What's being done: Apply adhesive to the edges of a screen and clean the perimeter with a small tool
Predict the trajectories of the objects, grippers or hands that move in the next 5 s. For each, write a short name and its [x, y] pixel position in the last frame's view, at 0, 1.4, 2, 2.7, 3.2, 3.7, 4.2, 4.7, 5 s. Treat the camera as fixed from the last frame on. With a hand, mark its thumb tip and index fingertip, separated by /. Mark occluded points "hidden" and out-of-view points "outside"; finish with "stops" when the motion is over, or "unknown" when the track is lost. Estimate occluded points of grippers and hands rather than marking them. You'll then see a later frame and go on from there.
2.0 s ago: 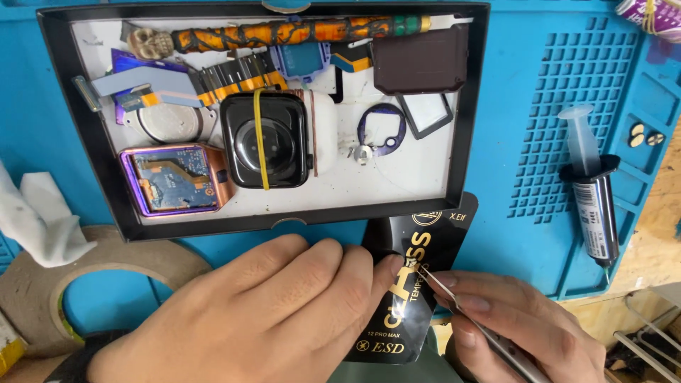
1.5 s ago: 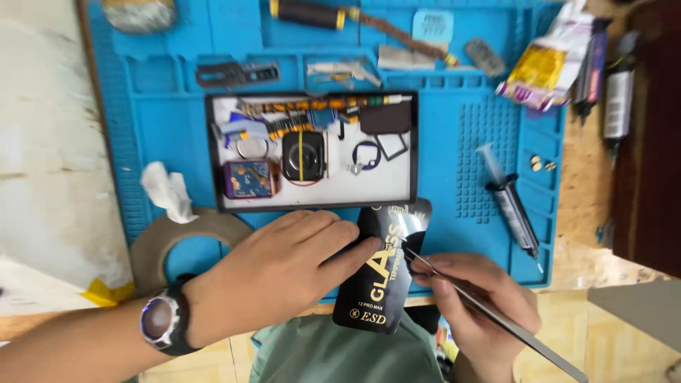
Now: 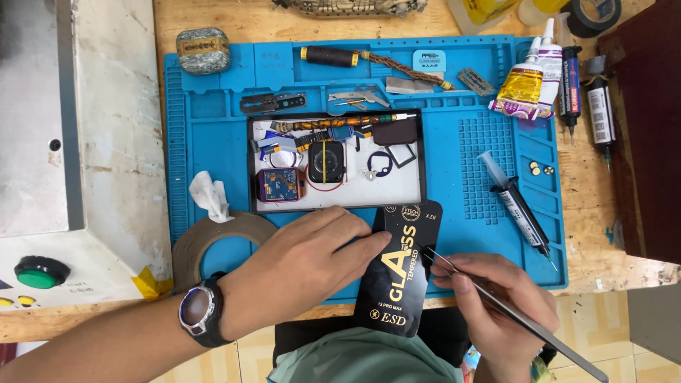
metal tweezers: [509, 310] [459, 270] [458, 271] [452, 273] [446, 273] stops
left hand: [373, 254]/[381, 236] [362, 245]/[373, 232] [369, 269]/[382, 254] [374, 271]/[395, 244] [378, 265]/[393, 240] [374, 267]/[393, 241] [378, 266]/[392, 243] [378, 273]/[393, 245] [373, 272]/[391, 240]
right hand: [458, 272]/[461, 261] [418, 248]/[426, 242] [424, 251]/[432, 245] [425, 264]/[431, 253] [420, 271]/[426, 254] stops

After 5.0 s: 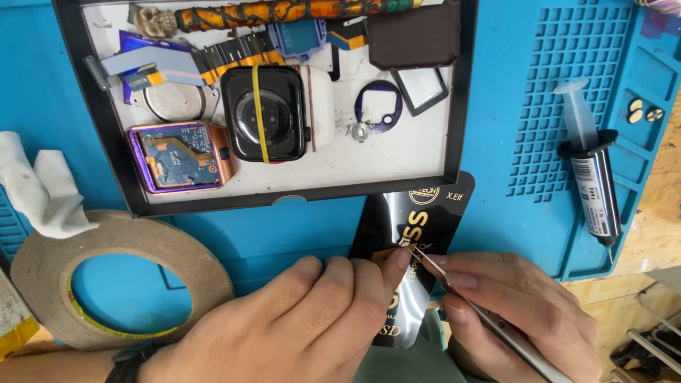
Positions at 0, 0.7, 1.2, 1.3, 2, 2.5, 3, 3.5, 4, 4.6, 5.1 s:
metal tweezers: [491, 319] [497, 327] [485, 323] [483, 318] [475, 313] [473, 311] [474, 311] [478, 311] [479, 311] [483, 312] [535, 347]
left hand: [374, 325]/[401, 251] [375, 314]/[401, 255] [379, 314]/[402, 253] [384, 311]/[403, 254] [381, 304]/[400, 254] [381, 304]/[397, 253] [382, 303]/[397, 255] [384, 302]/[399, 251] [383, 303]/[399, 252] [387, 304]/[402, 249] [397, 326]/[412, 278]
right hand: [441, 301]/[453, 272] [444, 306]/[459, 281] [441, 312]/[449, 280] [438, 304]/[450, 275] [432, 298]/[445, 269] [432, 298]/[446, 274] [432, 296]/[446, 272] [439, 301]/[454, 275] [436, 298]/[449, 270] [444, 302]/[457, 274] [484, 319]/[496, 292]

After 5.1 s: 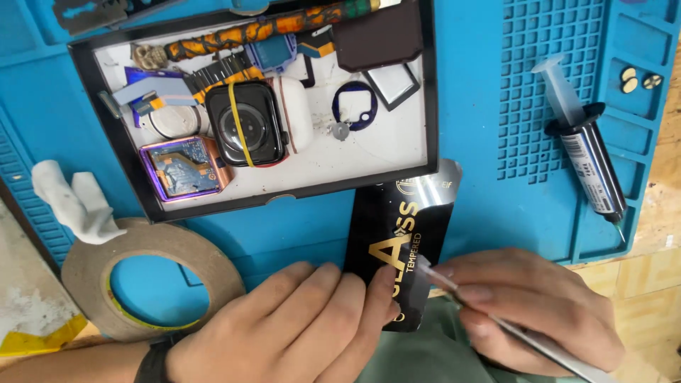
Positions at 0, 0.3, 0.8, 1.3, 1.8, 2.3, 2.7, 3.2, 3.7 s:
metal tweezers: [511, 328] [524, 374] [551, 361] [487, 294] [464, 289] stops
left hand: [376, 311]/[391, 267] [385, 334]/[403, 314] [390, 339]/[402, 317] [382, 275]/[401, 236] [388, 250]/[392, 229] [380, 252]/[390, 227] [382, 252]/[388, 229] [377, 260]/[392, 228] [380, 259]/[391, 231]
right hand: [463, 304]/[474, 277] [450, 374]/[454, 332] [474, 376]/[467, 342] [448, 288]/[457, 259] [436, 284]/[439, 260] stops

